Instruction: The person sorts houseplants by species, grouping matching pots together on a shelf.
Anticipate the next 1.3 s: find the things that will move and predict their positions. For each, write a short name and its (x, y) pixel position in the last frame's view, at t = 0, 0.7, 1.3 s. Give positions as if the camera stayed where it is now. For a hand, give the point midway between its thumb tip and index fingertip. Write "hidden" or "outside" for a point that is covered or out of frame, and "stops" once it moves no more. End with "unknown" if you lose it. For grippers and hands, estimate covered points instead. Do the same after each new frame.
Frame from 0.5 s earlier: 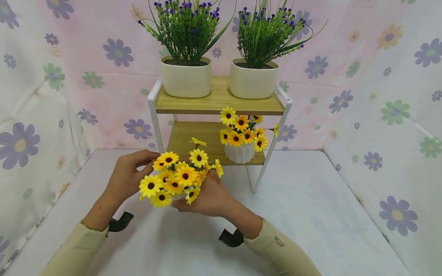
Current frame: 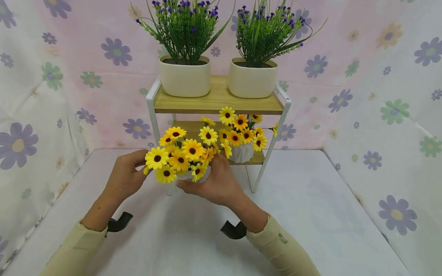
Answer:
small white pot of yellow sunflowers: (187, 158) (186, 141) (186, 137)
right hand: (176, 166) (181, 147) (179, 140)

